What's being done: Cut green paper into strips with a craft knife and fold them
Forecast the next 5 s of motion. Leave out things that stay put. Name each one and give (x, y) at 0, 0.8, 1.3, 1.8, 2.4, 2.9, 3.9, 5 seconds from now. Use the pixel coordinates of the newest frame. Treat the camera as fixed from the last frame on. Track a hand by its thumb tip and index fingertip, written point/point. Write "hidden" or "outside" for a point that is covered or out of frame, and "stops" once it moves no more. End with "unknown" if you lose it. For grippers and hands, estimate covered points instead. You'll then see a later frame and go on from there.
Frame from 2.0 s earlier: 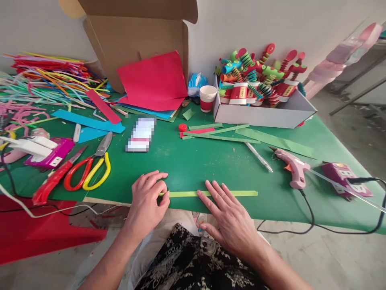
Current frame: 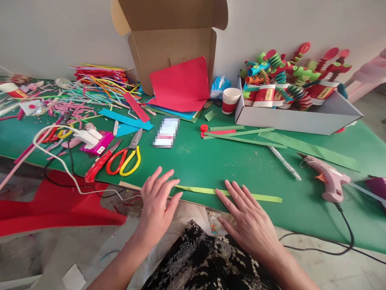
left hand: (179, 192)/(182, 185) (176, 182)/(175, 191) (203, 208)/(203, 187) (196, 207)/(201, 192) (200, 209)/(205, 193) (197, 208)/(207, 197) (182, 180)/(180, 185) (163, 181)/(170, 175)
right hand: (219, 215)/(215, 190) (220, 214)/(215, 189) (220, 214)/(216, 189) (220, 214)/(216, 189) (219, 216)/(216, 191) (189, 235)/(194, 191) (185, 224)/(190, 187) (187, 220)/(189, 188)

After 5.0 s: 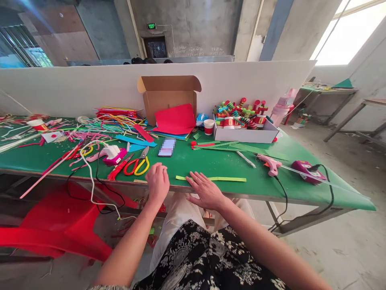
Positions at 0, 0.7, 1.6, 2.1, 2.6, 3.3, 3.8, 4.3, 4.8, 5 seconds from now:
light green folded paper strip: (211, 179) (211, 178) (211, 180) (211, 179) (210, 180) (218, 190) (221, 199) (219, 195) (222, 194) (222, 186)
left hand: (168, 171)/(172, 169) (176, 186)/(173, 175) (183, 188)/(186, 179) (182, 188)/(185, 179) (178, 181)/(186, 175) (198, 165)/(201, 161) (219, 175)/(210, 182) (215, 183)/(214, 175) (205, 188)/(200, 185) (199, 180)/(198, 181)
right hand: (186, 199)/(186, 178) (188, 200)/(186, 177) (200, 197)/(200, 177) (180, 208)/(183, 182) (209, 184)/(208, 175) (207, 187)/(206, 195) (215, 188)/(210, 195) (216, 184)/(209, 195) (209, 192)/(212, 198) (213, 187)/(210, 182)

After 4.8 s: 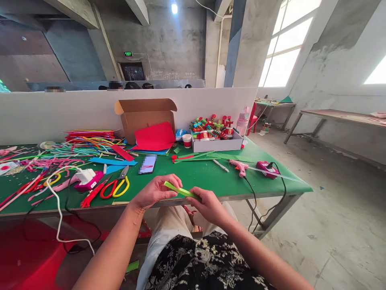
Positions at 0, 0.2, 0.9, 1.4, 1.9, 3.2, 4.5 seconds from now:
light green folded paper strip: (197, 197) (199, 190) (197, 183) (198, 183) stops
left hand: (181, 193)/(178, 191) (178, 188)/(177, 190) (177, 191)/(179, 193) (179, 190)/(181, 190) (182, 188)/(182, 193) (181, 187)/(181, 192) (184, 194)/(189, 188)
right hand: (186, 197)/(190, 202) (191, 193)/(189, 189) (190, 189)/(188, 189) (190, 188)/(189, 192) (190, 187)/(191, 190) stops

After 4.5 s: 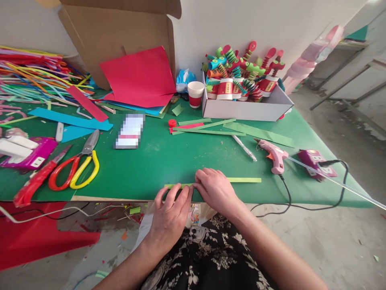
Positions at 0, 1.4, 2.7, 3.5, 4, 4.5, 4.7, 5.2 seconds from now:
light green folded paper strip: (213, 182) (212, 183) (214, 185) (212, 185) (213, 189) (208, 187) stops
left hand: (185, 201)/(193, 189) (186, 201)/(190, 186) (184, 200)/(194, 187) (186, 202)/(193, 187) (197, 203)/(200, 189) (213, 200)/(218, 190) (213, 200)/(218, 190) (216, 206)/(219, 190)
right hand: (194, 183)/(198, 184) (196, 182)/(198, 182) (212, 205)/(208, 183) (232, 199)/(238, 174) (228, 205)/(226, 183) (226, 206)/(219, 190) (222, 206)/(217, 190) (225, 207)/(215, 192)

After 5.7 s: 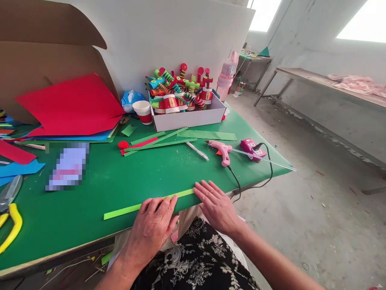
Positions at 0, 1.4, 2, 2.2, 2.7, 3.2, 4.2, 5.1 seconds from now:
light green folded paper strip: (170, 198) (168, 206) (162, 222) (150, 231) (152, 237) (127, 249) (150, 162) (143, 176)
left hand: (174, 212)/(178, 196) (174, 210)/(180, 208) (180, 215)/(175, 206) (175, 225)/(176, 203) (171, 220)/(174, 206) (130, 184)/(141, 175) (119, 122)/(142, 134) (152, 146)/(158, 157)
right hand: (200, 204)/(191, 190) (215, 185)/(205, 170) (182, 127)/(172, 139) (180, 132)/(173, 143) (119, 200)/(120, 195) unknown

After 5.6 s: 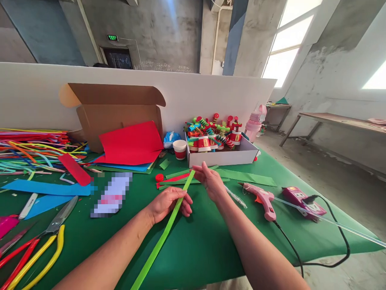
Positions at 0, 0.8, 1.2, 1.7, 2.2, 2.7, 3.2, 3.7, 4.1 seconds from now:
light green folded paper strip: (171, 221) (178, 207) (183, 198) (186, 193) (193, 187) (203, 177) (203, 180) (181, 225) (172, 226)
left hand: (191, 190)/(191, 203) (191, 193)/(194, 205) (188, 187)/(195, 203) (191, 190)/(191, 206) (193, 196)/(188, 210) (188, 195)/(183, 207) (179, 197)/(174, 216) (188, 190)/(182, 188) (186, 191)/(180, 189)
right hand: (197, 162)/(189, 172) (192, 168)/(187, 176) (199, 164)/(193, 171) (203, 161)/(198, 168) (208, 158)/(203, 165) (222, 154)/(217, 159) (215, 155)/(212, 162) (179, 180)/(180, 187) (177, 179)/(177, 184)

